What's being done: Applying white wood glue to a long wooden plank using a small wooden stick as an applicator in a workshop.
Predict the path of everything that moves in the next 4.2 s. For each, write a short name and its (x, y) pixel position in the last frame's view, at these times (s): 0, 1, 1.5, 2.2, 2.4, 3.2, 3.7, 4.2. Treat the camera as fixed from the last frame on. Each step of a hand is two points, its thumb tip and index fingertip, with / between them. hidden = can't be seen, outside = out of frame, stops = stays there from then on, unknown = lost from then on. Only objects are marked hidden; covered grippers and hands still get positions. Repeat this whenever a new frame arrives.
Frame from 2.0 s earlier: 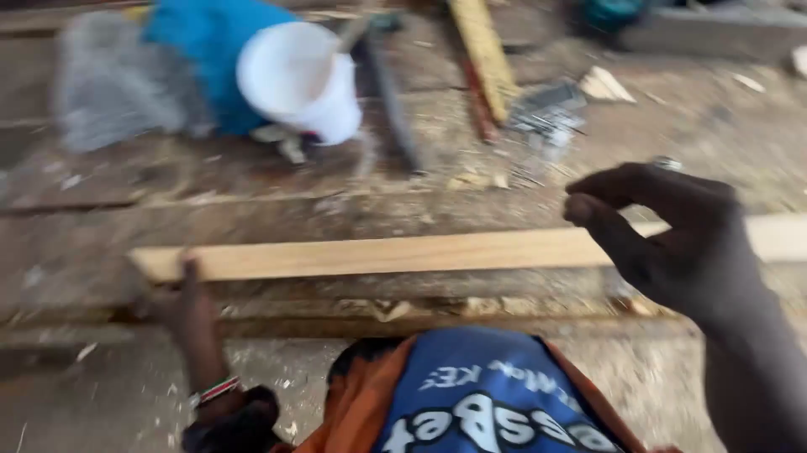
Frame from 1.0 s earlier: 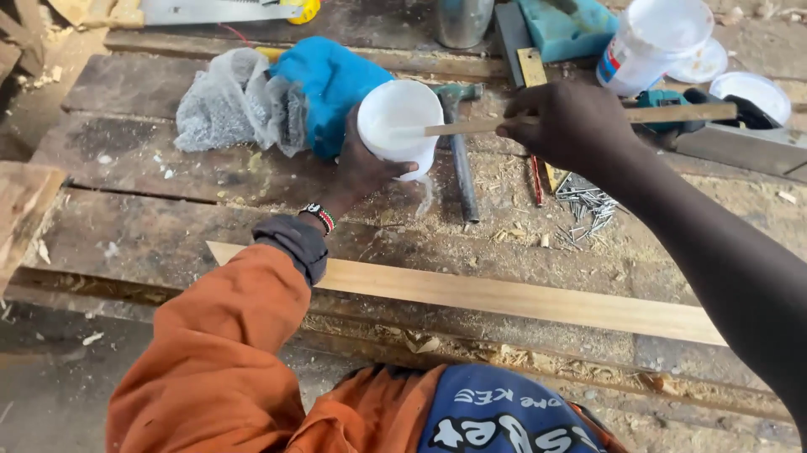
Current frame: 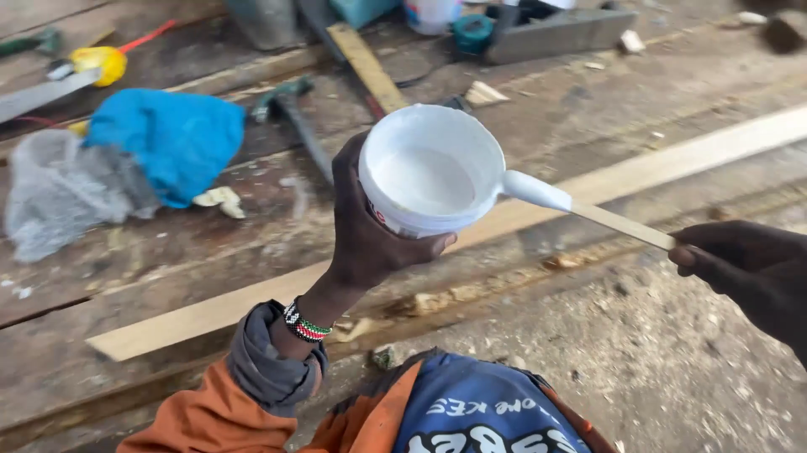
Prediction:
white plastic glue tub: (431, 172) outside outside outside outside outside outside outside
thin wooden applicator stick: (675, 245) outside outside outside outside outside outside outside
left hand: (450, 235)/(370, 138) outside outside outside outside outside outside outside
right hand: (677, 251)/(676, 236) outside outside outside outside outside outside outside

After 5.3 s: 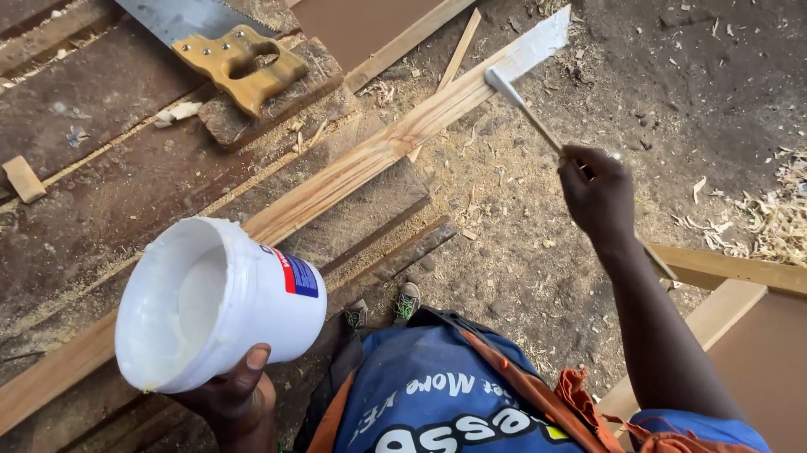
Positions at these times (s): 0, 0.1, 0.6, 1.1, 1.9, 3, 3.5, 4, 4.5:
white plastic glue tub: (219, 305) (219, 306) (215, 329) (183, 331) (32, 314) outside outside stops
thin wooden applicator stick: (574, 166) (590, 143) (575, 171) (574, 157) (538, 176) (419, 269) (455, 243) (349, 298) (342, 321)
left hand: (257, 346)/(140, 310) (258, 346)/(138, 312) (254, 368)/(135, 344) (222, 372)/(95, 354) (85, 357)/outside (44, 340)/outside (26, 353)/outside (26, 347)/outside (31, 349)/outside
right hand: (563, 165)/(560, 154) (582, 143)/(575, 137) (561, 163)/(559, 153) (564, 145)/(562, 136) (527, 168)/(524, 158) (406, 266)/(405, 254) (447, 233)/(447, 221) (343, 304)/(345, 295) (334, 317)/(329, 305)

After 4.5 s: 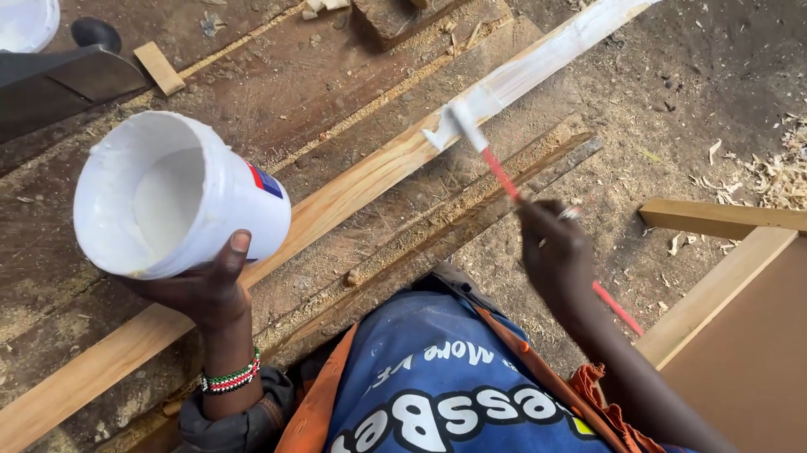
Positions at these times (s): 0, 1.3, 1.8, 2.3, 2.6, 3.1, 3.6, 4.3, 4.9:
white plastic glue tub: (179, 196) (135, 275) (137, 426) outside outside outside outside outside outside
thin wooden applicator stick: (532, 216) (508, 228) (473, 256) (440, 278) (523, 226) (395, 336) (373, 346) outside (347, 436)
left hand: (236, 235)/(106, 235) (207, 327)/(59, 323) (233, 431)/outside outside outside outside outside outside outside
right hand: (522, 213)/(513, 202) (500, 229)/(497, 217) (450, 255)/(442, 244) (422, 284)/(415, 275) (512, 213)/(506, 201) (373, 326)/(364, 313) (356, 342)/(356, 331) outside (334, 444)/(332, 430)

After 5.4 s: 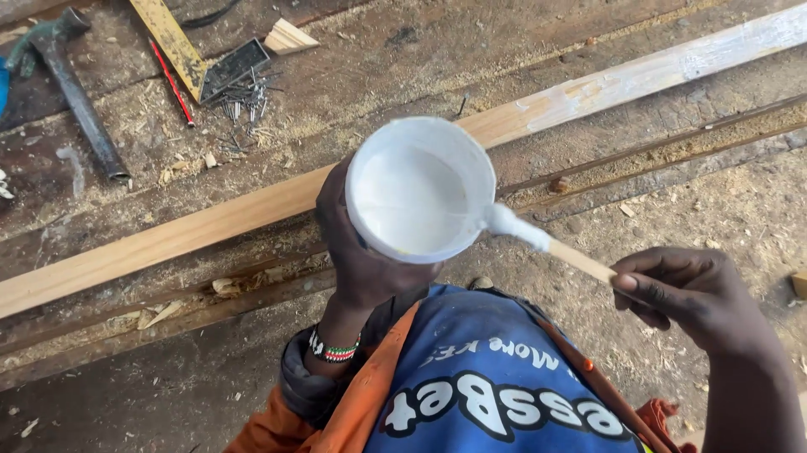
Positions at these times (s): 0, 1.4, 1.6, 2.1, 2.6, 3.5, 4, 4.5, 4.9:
white plastic glue tub: (420, 190) (316, 174) (305, 175) (285, 176) (237, 192) (213, 211) (203, 248) (214, 303) (192, 346)
thin wooden applicator stick: (627, 283) (641, 208) (620, 214) (587, 223) (571, 233) (501, 248) (490, 249) (454, 250) (483, 257)
left hand: (445, 252)/(348, 174) (363, 239)/(251, 160) (350, 240)/(238, 162) (332, 241)/(218, 164) (288, 250)/(171, 180) (262, 272)/(130, 219) (262, 301)/(114, 279) (277, 356)/(123, 346) (241, 397)/(106, 374)
right hand: (623, 286)/(612, 288) (637, 195)/(637, 199) (611, 198)/(609, 201) (580, 210)/(580, 203) (564, 217)/(561, 220) (491, 240)/(490, 227) (483, 248)/(481, 240) (442, 253)/(443, 240) (472, 255)/(472, 243)

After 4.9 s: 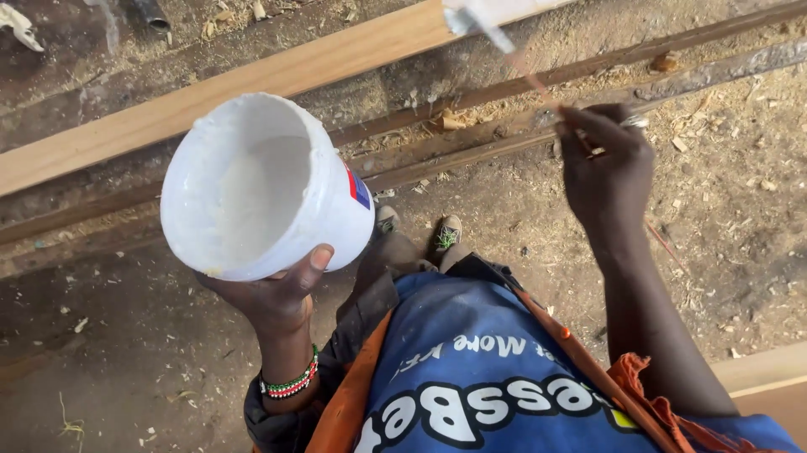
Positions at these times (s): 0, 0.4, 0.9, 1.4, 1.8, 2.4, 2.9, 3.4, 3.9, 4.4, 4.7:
white plastic glue tub: (266, 187) (197, 150) (88, 122) (77, 128) (98, 136) (80, 145) (67, 135) (61, 144) (44, 155) (33, 151) (24, 149)
thin wooden applicator stick: (574, 130) (520, 145) (467, 171) (516, 165) (418, 173) (586, 134) (416, 183) (424, 190) (462, 168) (342, 179) (386, 186)
left hand: (318, 248)/(179, 205) (251, 221)/(113, 146) (146, 202)/outside (139, 203)/outside (155, 206)/(13, 141) (139, 213)/outside (144, 204)/outside (130, 215)/outside (133, 221)/outside (116, 221)/outside (107, 219)/outside
right hand: (559, 128)/(562, 113) (507, 141)/(508, 125) (453, 155)/(460, 143) (504, 153)/(507, 140) (407, 169)/(408, 156) (584, 116)/(582, 107) (409, 179)/(410, 168) (418, 183)/(419, 164) (456, 160)/(458, 148) (337, 184)/(336, 164) (379, 186)/(374, 164)

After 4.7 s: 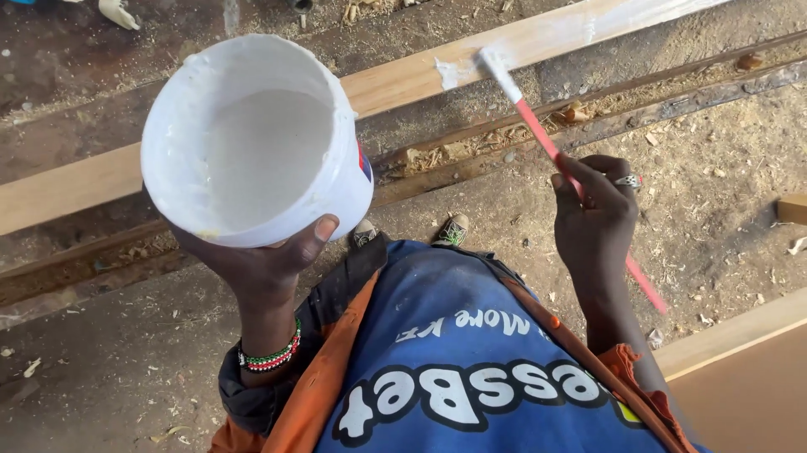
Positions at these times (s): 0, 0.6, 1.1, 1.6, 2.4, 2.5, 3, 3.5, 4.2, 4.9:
white plastic glue tub: (256, 142) (228, 150) (225, 162) (335, 206) (323, 176) (318, 169) (301, 170) (195, 206) outside outside
thin wooden applicator stick: (570, 176) (551, 184) (501, 198) (499, 249) (554, 250) (561, 220) (529, 185) (504, 199) (467, 227) (392, 229)
left hand: (323, 223)/(160, 175) (302, 230)/(125, 183) (298, 241)/(113, 169) (373, 271)/(246, 176) (363, 251)/(221, 163) (366, 249)/(212, 162) (369, 238)/(207, 182) (287, 246)/(115, 171) (91, 315)/outside (56, 341)/outside
right hand: (556, 177)/(559, 154) (546, 183)/(542, 176) (490, 197)/(489, 188) (493, 249)/(498, 237) (557, 240)/(547, 240) (561, 221)/(549, 220) (524, 188)/(522, 178) (500, 200)/(499, 188) (458, 217)/(458, 212) (388, 226)/(387, 219)

